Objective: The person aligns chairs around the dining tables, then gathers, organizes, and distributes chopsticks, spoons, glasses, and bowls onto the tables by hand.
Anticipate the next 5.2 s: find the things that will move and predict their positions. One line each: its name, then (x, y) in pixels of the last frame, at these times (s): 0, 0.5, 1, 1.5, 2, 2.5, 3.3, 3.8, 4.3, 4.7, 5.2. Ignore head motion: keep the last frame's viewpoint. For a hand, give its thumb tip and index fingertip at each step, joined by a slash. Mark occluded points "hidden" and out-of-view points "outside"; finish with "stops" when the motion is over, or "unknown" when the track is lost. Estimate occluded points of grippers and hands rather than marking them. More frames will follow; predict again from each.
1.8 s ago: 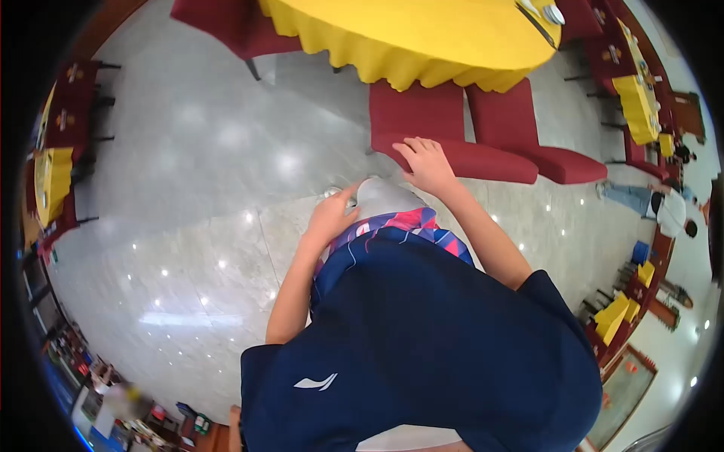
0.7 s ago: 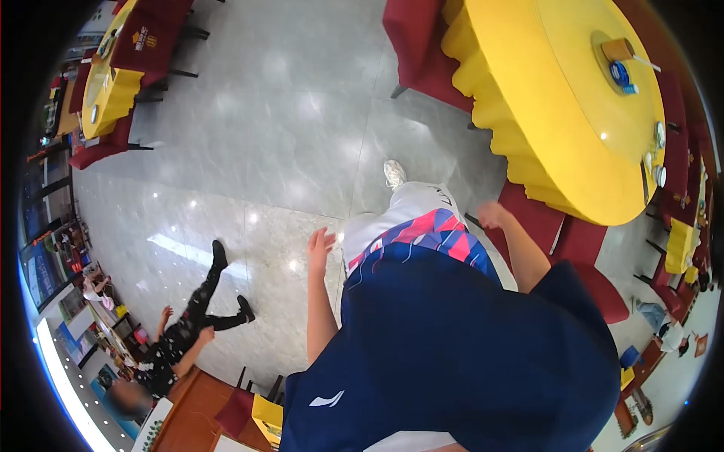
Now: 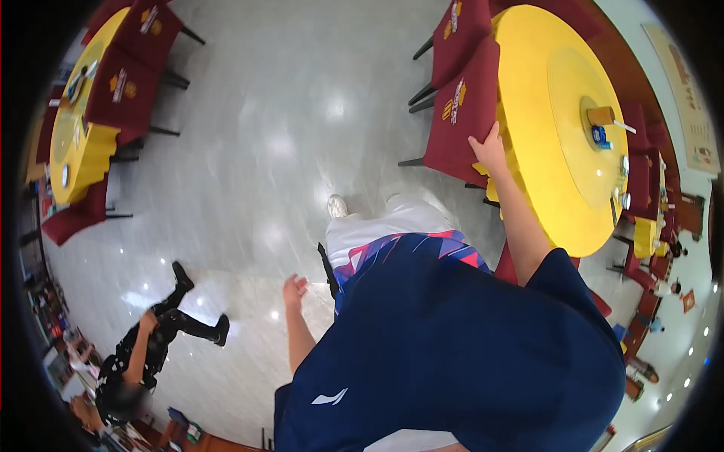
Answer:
red covered dining chair: (464, 124) (473, 109) (476, 114) (470, 126) (458, 128) (430, 119) (424, 123) stops
red covered dining chair: (458, 34) (458, 34) (458, 34) (458, 34) (458, 34) (458, 34) (467, 27) (461, 32) (433, 19) (430, 15) (428, 27)
left hand: (291, 276)/(296, 273) (320, 43)/(322, 45) (506, 60)/(514, 60) (511, 66)/(506, 70) (502, 61)/(497, 67) (466, 47)/(463, 53) outside outside outside outside outside
right hand: (471, 133)/(498, 121) (472, 141)/(499, 133) (482, 141)/(509, 133) (483, 142)/(503, 151) (471, 147)/(489, 153) (438, 141)/(458, 146) (496, 44)/(489, 45) (499, 50)/(496, 44) (456, 34)/(452, 27) (457, 20)/(455, 18) outside/(444, 1)

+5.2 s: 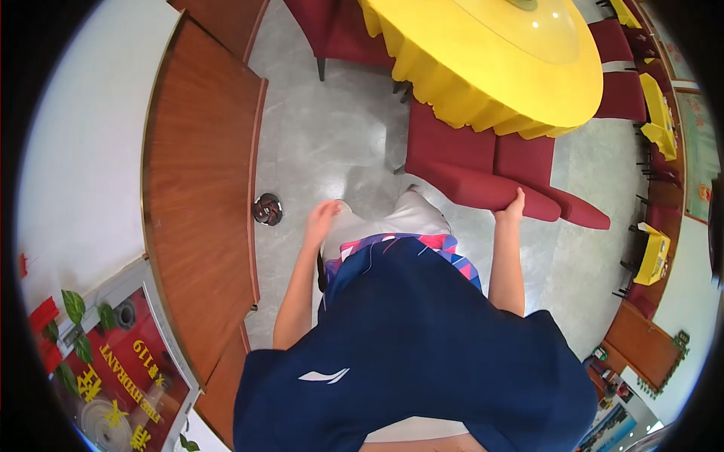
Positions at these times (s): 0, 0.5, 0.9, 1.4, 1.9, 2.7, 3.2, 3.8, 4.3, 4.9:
red covered dining chair: (469, 175) (463, 173) (472, 169) (468, 153) (473, 139) stops
red covered dining chair: (337, 32) (337, 32) (337, 32) (337, 32) (337, 32) (312, 13) (317, 20) (316, 21) (293, 24) (291, 26)
left hand: (332, 204)/(338, 204) (265, 188)/(271, 187) (284, 103)/(289, 107) (259, 59)/(264, 63) outside outside outside outside outside outside
right hand: (522, 186)/(514, 188) (515, 183)/(509, 189) (519, 181)/(516, 191) (493, 169)/(495, 189) (320, 72)/(331, 82) (318, 13)/(318, 22) (307, 3)/(313, 6) (293, 11)/(299, 3) (259, 19)/(263, 7) (262, 16)/(269, 4)

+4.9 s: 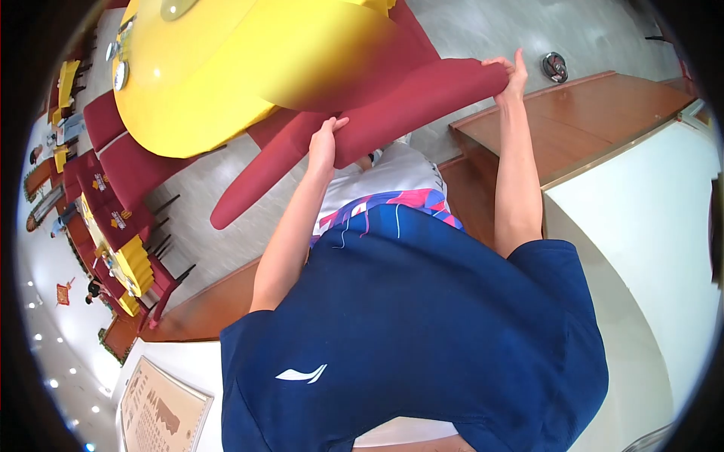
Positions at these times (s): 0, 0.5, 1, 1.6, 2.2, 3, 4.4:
red covered dining chair: (266, 167) (266, 167) (266, 167) (274, 165) (277, 180) (243, 178) (243, 178)
left hand: (331, 119)/(349, 119) (300, 178)/(314, 172) (208, 211)/(220, 200) (219, 193)/(229, 183) (228, 214)/(236, 202) (192, 267)/(195, 260) (129, 225)/(132, 220)
right hand: (522, 52)/(491, 61) (514, 88)/(501, 77) (320, 161)/(331, 140) (312, 110)/(293, 126) (301, 146)/(295, 162) (212, 229)/(218, 225) (139, 193)/(143, 190)

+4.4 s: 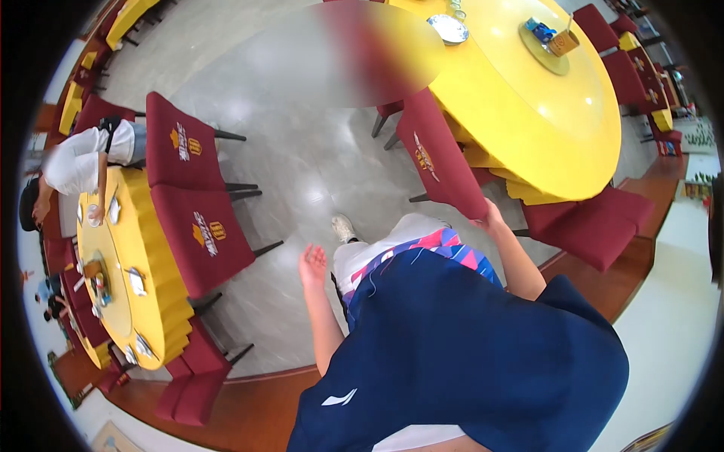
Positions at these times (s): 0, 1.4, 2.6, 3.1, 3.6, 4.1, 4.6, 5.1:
red covered dining chair: (441, 158) (441, 156) (415, 166) (408, 165) (415, 177) stops
red covered dining chair: (373, 62) (373, 62) (373, 62) (364, 40) (363, 27) (364, 37) (365, 35) (337, 36)
left hand: (303, 252)/(310, 245) (428, 79)/(428, 92) (309, 61)/(316, 67) outside outside outside/(354, 6) outside/(354, 4) (320, 8)/(324, 14)
right hand: (480, 198)/(471, 197) (495, 220)/(485, 209) (449, 224)/(456, 227) (436, 168)/(444, 181) (400, 47)/(401, 50) (407, 61)/(400, 54) (419, 73)/(406, 72) (374, 83)/(361, 77)

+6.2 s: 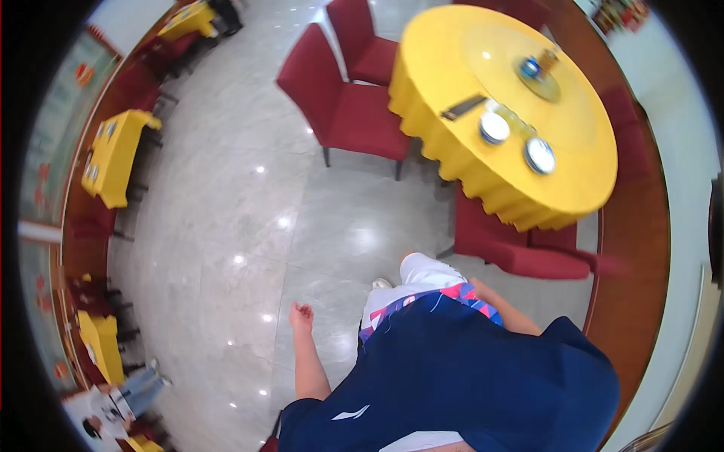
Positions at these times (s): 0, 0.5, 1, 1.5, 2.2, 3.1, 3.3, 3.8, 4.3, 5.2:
left hand: (293, 300)/(298, 307) (273, 298)/(275, 304) (250, 294)/(256, 294) (196, 289)/(200, 289) (124, 259)/(127, 259) (127, 281)/(129, 282) (111, 276)/(113, 276) (98, 267)/(100, 266) (107, 286)/(109, 286) (78, 267)/(80, 267)
right hand: (459, 290)/(461, 288) (389, 204)/(395, 214) (295, 160)/(301, 163) (211, 174)/(214, 176) (177, 177)/(180, 182) (113, 216)/(116, 217) (120, 201)/(122, 203) (113, 215)/(115, 217) (78, 229)/(81, 228) (74, 237)/(73, 230)

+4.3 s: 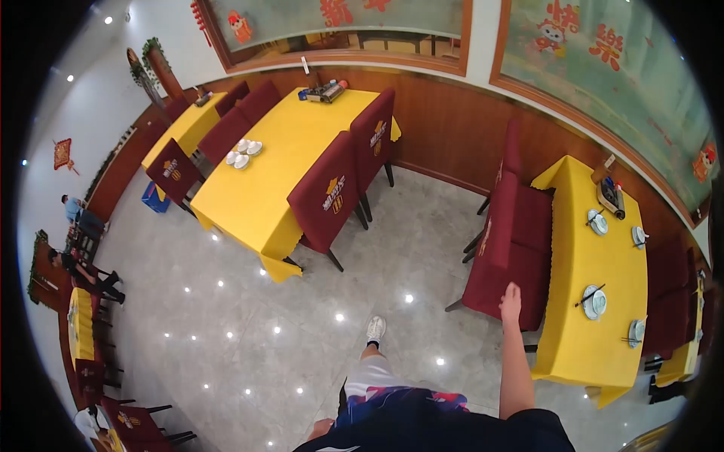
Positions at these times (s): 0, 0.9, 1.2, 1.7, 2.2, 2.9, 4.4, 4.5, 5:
red covered dining chair: (498, 262) (505, 244) (493, 249) (498, 251) (497, 252) (526, 280) (560, 298) stops
left hand: (337, 421)/(337, 419) (404, 210)/(404, 215) (473, 186)/(470, 193) (523, 180)/(516, 191) (528, 186)/(521, 195) (560, 213)/(557, 221) (524, 135)/(526, 133) (526, 135)/(527, 136) (534, 138)/(533, 141)
right hand: (510, 289)/(509, 288) (490, 250)/(513, 247) (490, 257)/(511, 257) (506, 239)/(527, 239) (509, 239)/(531, 249) (551, 274)/(562, 277) (530, 159)/(533, 165) stops

